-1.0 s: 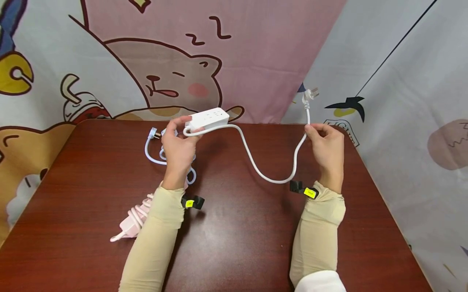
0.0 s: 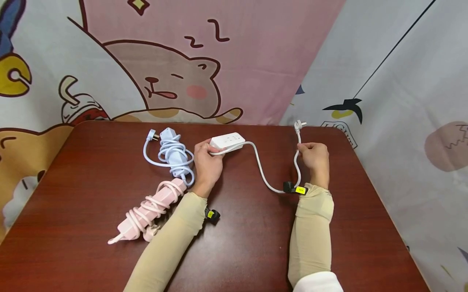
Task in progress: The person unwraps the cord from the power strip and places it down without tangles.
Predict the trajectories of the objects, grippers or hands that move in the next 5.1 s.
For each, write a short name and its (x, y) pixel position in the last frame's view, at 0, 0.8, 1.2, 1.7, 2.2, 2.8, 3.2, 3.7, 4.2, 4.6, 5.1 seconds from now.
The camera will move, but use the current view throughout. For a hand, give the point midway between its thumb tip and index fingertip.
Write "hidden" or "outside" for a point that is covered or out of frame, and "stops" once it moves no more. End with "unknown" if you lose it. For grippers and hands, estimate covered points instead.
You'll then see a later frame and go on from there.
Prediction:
white power strip with cord: (227, 143) (229, 148) (231, 151) (223, 153) stops
pink power strip with cord: (151, 209) (151, 209) (151, 209) (151, 209) (151, 209) (148, 207) (147, 207) (148, 208) (146, 204) (139, 196) (152, 184)
left hand: (226, 151) (227, 158) (231, 161) (234, 154) (161, 189) (133, 229) (136, 229) (138, 228) (133, 215) (119, 199) (134, 168)
right hand: (304, 145) (298, 155) (299, 152) (296, 138) (210, 166) (183, 187) (181, 186) (180, 190) (178, 188) (182, 183) (207, 168)

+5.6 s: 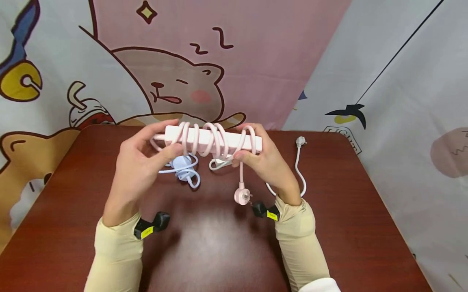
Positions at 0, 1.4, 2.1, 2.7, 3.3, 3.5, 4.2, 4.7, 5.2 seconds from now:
pink power strip with cord: (213, 140) (216, 133) (219, 136) (218, 139) (217, 138) (217, 139) (216, 139) (210, 131) (205, 127)
left hand: (183, 133) (189, 128) (192, 131) (193, 133) (194, 132) (194, 132) (193, 131) (189, 127) (186, 123)
right hand: (241, 141) (257, 134) (254, 134) (252, 143) (253, 141) (253, 140) (253, 141) (253, 143) (248, 147)

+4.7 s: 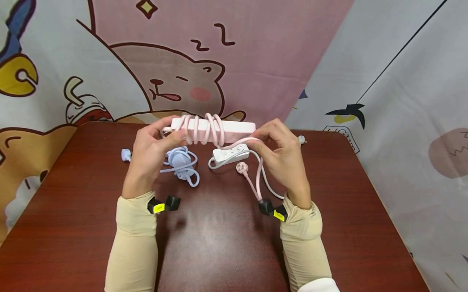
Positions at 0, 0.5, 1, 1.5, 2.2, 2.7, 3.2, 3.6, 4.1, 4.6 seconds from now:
pink power strip with cord: (213, 130) (208, 125) (207, 122) (208, 126) (214, 135) (219, 146) (220, 147) (219, 143) (212, 134) (207, 126)
left hand: (189, 125) (186, 120) (182, 120) (182, 122) (187, 128) (194, 136) (196, 137) (196, 134) (188, 127) (182, 122)
right hand: (255, 142) (249, 146) (251, 146) (257, 141) (263, 137) (270, 133) (276, 129) (276, 131) (279, 136) (276, 143)

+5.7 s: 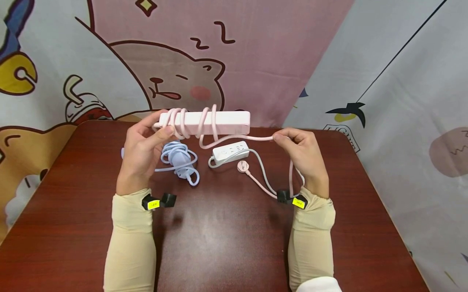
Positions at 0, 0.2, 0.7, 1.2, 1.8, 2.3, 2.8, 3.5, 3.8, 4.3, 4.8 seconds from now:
pink power strip with cord: (205, 122) (207, 127) (217, 148) (218, 152) (213, 145) (206, 130) (212, 136) (217, 148) (217, 150) (215, 147) (205, 129)
left hand: (176, 119) (178, 123) (190, 136) (194, 142) (189, 135) (181, 124) (185, 130) (194, 139) (196, 141) (191, 136) (180, 125)
right hand: (279, 137) (280, 135) (289, 127) (299, 121) (310, 120) (309, 128) (294, 138) (262, 144) (257, 150) (261, 149) (265, 144)

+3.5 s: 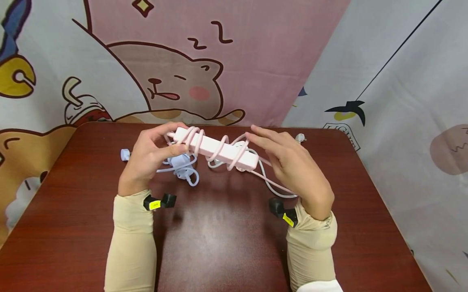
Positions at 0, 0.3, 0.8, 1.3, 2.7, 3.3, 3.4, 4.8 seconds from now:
pink power strip with cord: (215, 148) (216, 151) (213, 147) (203, 129) (195, 119) (198, 125) (200, 126) (204, 130)
left hand: (192, 139) (194, 141) (189, 137) (178, 125) (167, 118) (170, 121) (171, 123) (180, 126)
right hand: (261, 144) (256, 150) (259, 149) (263, 144) (247, 155) (255, 143) (256, 141) (271, 134)

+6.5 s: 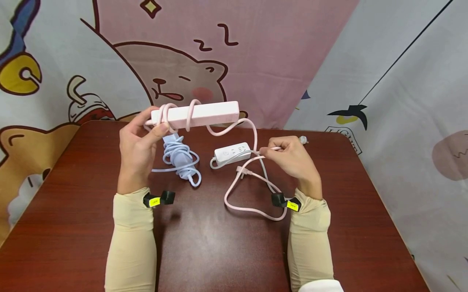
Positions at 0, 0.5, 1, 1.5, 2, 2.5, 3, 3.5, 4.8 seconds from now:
pink power strip with cord: (195, 115) (200, 122) (207, 127) (208, 127) (211, 134) (214, 141) (213, 140) (209, 134) (199, 119)
left hand: (170, 116) (173, 119) (179, 122) (180, 123) (183, 128) (188, 134) (189, 133) (186, 128) (177, 118)
right hand: (273, 156) (275, 148) (260, 142) (252, 151) (256, 144) (264, 136) (270, 134) (273, 135) (268, 153)

